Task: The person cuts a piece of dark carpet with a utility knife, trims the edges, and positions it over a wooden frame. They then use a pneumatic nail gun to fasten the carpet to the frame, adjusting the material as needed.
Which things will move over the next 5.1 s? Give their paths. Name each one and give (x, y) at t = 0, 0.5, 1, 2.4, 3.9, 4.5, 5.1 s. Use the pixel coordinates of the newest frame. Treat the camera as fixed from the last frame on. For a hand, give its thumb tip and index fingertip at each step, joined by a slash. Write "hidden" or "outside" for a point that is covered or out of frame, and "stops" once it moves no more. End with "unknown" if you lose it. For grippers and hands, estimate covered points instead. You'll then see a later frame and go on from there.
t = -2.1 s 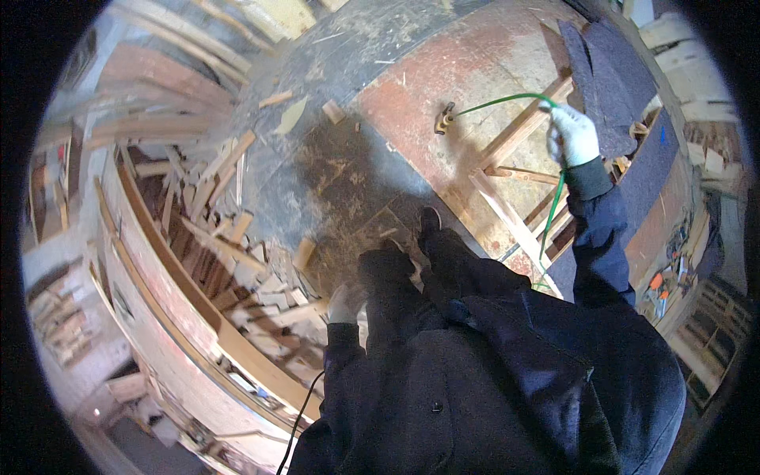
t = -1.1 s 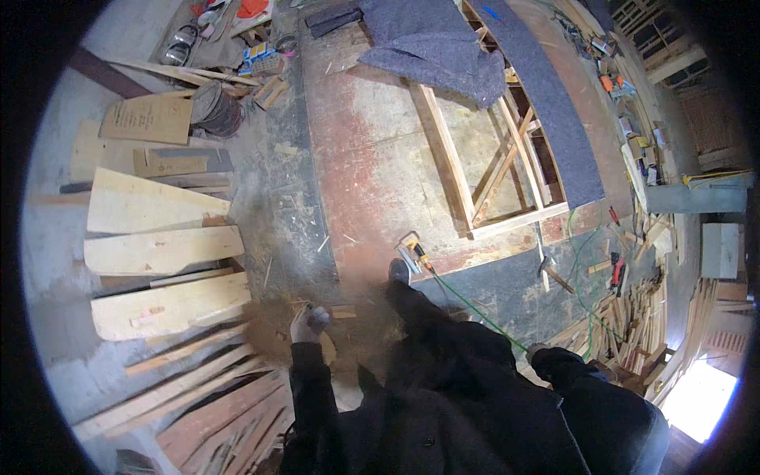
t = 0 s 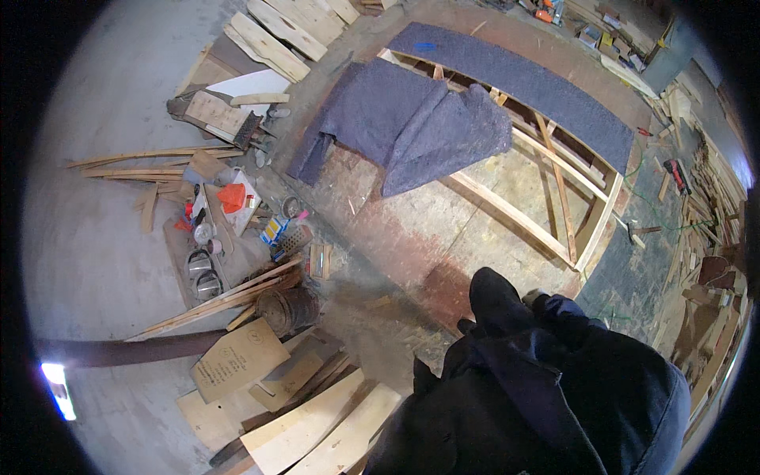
large dark grey felt carpet piece: (406, 122) (406, 122) (418, 132) (480, 158) (478, 197) (493, 189) (510, 195)
left hand: (381, 366)/(384, 365) (366, 207)/(368, 209) (398, 181)/(391, 176) (451, 214)/(459, 204) (449, 230)/(445, 239) (466, 229)/(468, 231) (466, 226)/(465, 231)
right hand: (522, 303)/(525, 302) (467, 205)/(467, 210) (417, 151)/(416, 158) (553, 194)/(552, 194) (567, 208)/(570, 215) (595, 236)/(594, 240) (589, 234)/(588, 238)

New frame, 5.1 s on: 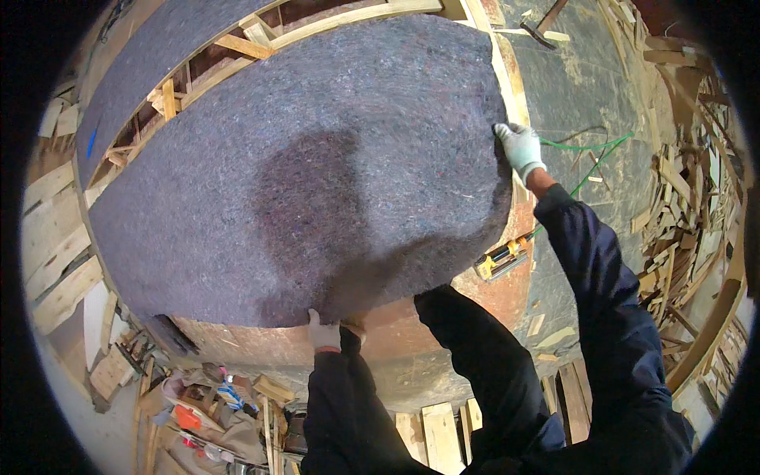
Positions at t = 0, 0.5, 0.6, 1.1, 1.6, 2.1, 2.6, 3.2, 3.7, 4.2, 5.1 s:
large dark grey felt carpet piece: (315, 178) (322, 175) (322, 174) (331, 179) (334, 182) (330, 178) (340, 172) (348, 177) (344, 182) (340, 188) (287, 149)
left hand: (309, 309)/(317, 302) (308, 315)/(317, 308) (308, 314)/(319, 304) (328, 311)/(340, 305) (331, 325)/(333, 316) (336, 318)/(341, 315) (340, 312)/(347, 311) (338, 318)/(339, 321) (343, 321)/(346, 321) (348, 320)/(353, 319) (380, 317)/(379, 315)
right hand: (497, 125)/(499, 129) (499, 135)/(502, 139) (500, 135)/(501, 138) (498, 150)/(501, 155) (500, 148)/(503, 154) (503, 150)/(507, 158) (502, 185)/(506, 185) (505, 201)/(504, 205) (510, 199)/(509, 203) (515, 197)/(514, 202) (515, 212)/(520, 208)

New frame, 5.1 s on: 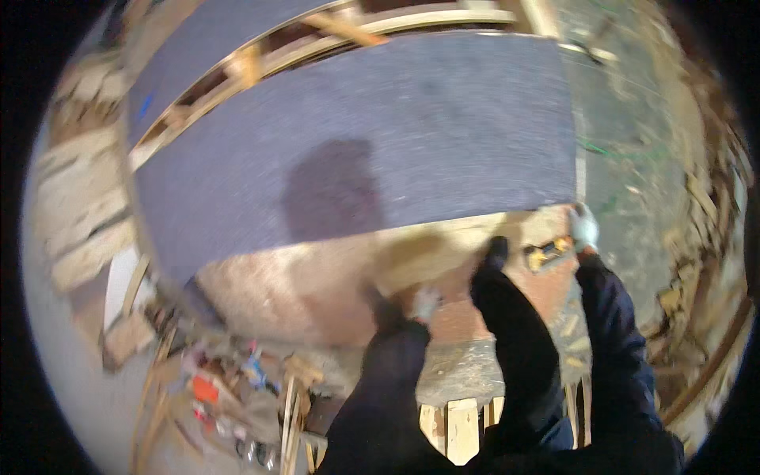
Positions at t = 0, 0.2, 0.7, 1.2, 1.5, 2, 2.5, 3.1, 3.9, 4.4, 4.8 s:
large dark grey felt carpet piece: (350, 140) (350, 140) (350, 140) (350, 140) (350, 140) (350, 140) (188, 205) (206, 199) (207, 199) stops
left hand: (440, 296)/(439, 294) (421, 283)/(427, 285) (305, 309)/(313, 310) (276, 331)/(278, 333) (240, 326)/(243, 323) (205, 321)/(208, 319) (176, 283)/(176, 284) (184, 271)/(185, 275) (185, 280)/(186, 285) (186, 285)/(188, 291) (187, 288)/(188, 293)
right hand: (572, 206)/(575, 204) (553, 245)/(557, 243) (447, 289)/(452, 288) (436, 243)/(440, 250) (400, 302)/(407, 301) (246, 321)/(251, 326) (227, 315)/(229, 319) (235, 331)/(242, 333) (230, 320)/(237, 322) (230, 322)/(237, 324) (239, 332)/(245, 334)

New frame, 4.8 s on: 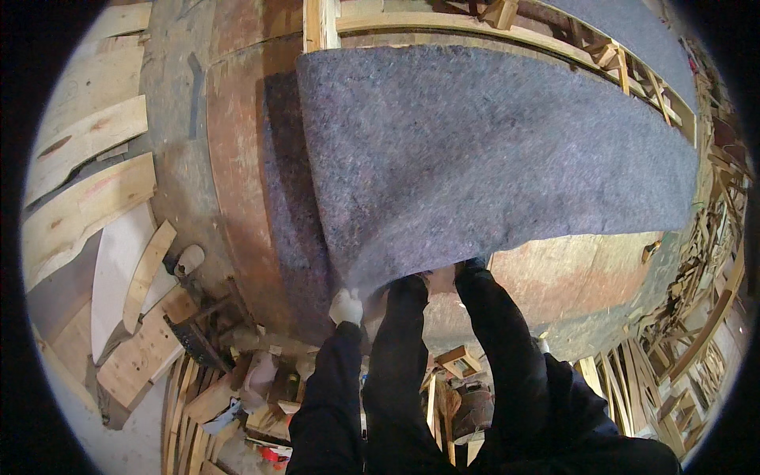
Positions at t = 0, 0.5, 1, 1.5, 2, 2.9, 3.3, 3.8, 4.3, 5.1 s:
large dark grey felt carpet piece: (457, 152) (474, 151) (522, 145) (602, 163) (569, 118) (569, 118) (695, 210) (693, 195) (693, 203) (689, 202)
left hand: (355, 287)/(347, 295) (350, 290)/(342, 295) (343, 284)/(340, 280) (478, 316)/(472, 312) (617, 284)/(610, 281) (666, 270)/(662, 268) (690, 242)/(689, 237) (691, 226)/(691, 222) (691, 224)/(691, 222) (684, 218)/(682, 215)
right hand: (509, 336)/(509, 337) (513, 344)/(511, 344) (494, 383)/(494, 384) (536, 372)/(532, 373) (621, 341)/(617, 342) (680, 262)/(675, 261) (682, 237)/(678, 230) (682, 231)/(678, 230) stops

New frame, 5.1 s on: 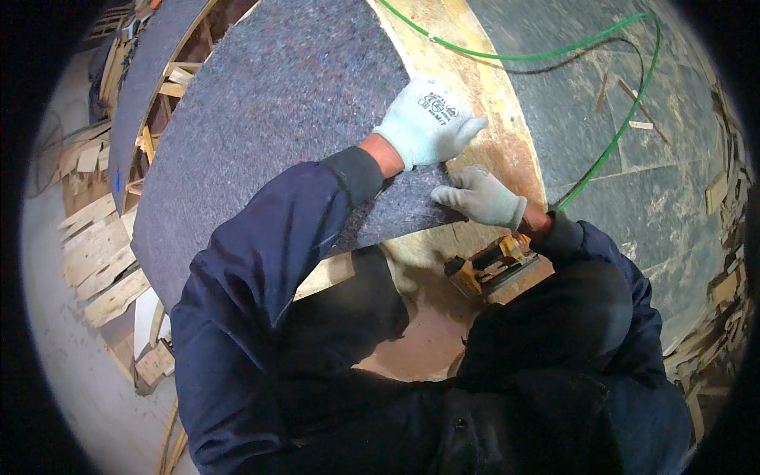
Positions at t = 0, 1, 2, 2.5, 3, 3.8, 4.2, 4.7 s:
large dark grey felt carpet piece: (264, 125) (270, 104) (248, 152) (260, 140) (255, 152) (255, 160) (272, 163) (272, 163)
yellow pneumatic nail gun: (493, 267) (476, 268) (559, 23) outside outside (416, 21) (455, 80) (469, 90)
green air hose: (653, 36) (653, 36) outside (560, 59) (596, 125) (604, 168) (626, 50) (640, 64)
left hand: (472, 126)/(458, 123) (464, 142)/(459, 131) (491, 137)/(474, 133) (489, 135)/(477, 134) (492, 134)/(480, 136) (502, 137)/(492, 136) (528, 197)/(518, 196) (493, 210)/(493, 203)
right hand: (434, 195)/(448, 197) (487, 262)/(489, 258) (576, 49)/(559, 36) outside outside (435, 44)/(451, 44) (474, 112)/(490, 97) (486, 124)/(490, 104)

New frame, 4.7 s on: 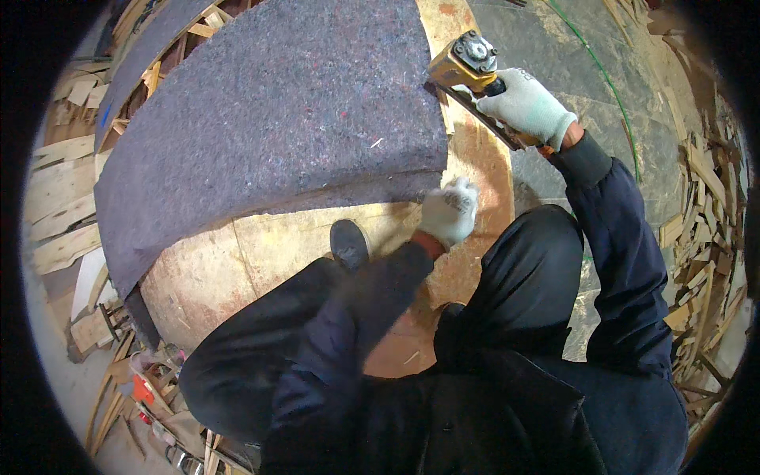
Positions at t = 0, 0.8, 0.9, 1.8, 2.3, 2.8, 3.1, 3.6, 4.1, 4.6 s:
large dark grey felt carpet piece: (267, 119) (267, 119) (267, 119) (269, 143) (275, 126) (284, 139) stops
yellow pneumatic nail gun: (473, 75) (505, 106) (510, 107) (473, 116) (512, 108) (353, 229) (221, 372) (114, 321) (98, 260) (103, 293)
green air hose: (612, 89) (617, 111) (617, 113) (611, 100) (599, 77) (599, 30) outside hidden hidden hidden
left hand: (468, 197)/(468, 192) (499, 247)/(495, 247) (488, 223)/(485, 218) (456, 190)/(452, 190) (459, 180)/(457, 179) (345, 233)/(350, 224) (248, 358)/(254, 356) (201, 363)/(209, 362) (142, 339)/(148, 338) (134, 320)/(144, 316)
right hand: (481, 103)/(485, 93) (516, 141)/(518, 128) (518, 141)/(520, 129) (494, 143)/(497, 124) (520, 136)/(523, 132) (367, 292)/(371, 247) (231, 414)/(234, 384) (113, 343)/(118, 339) (93, 276)/(96, 267) (104, 309)/(101, 305)

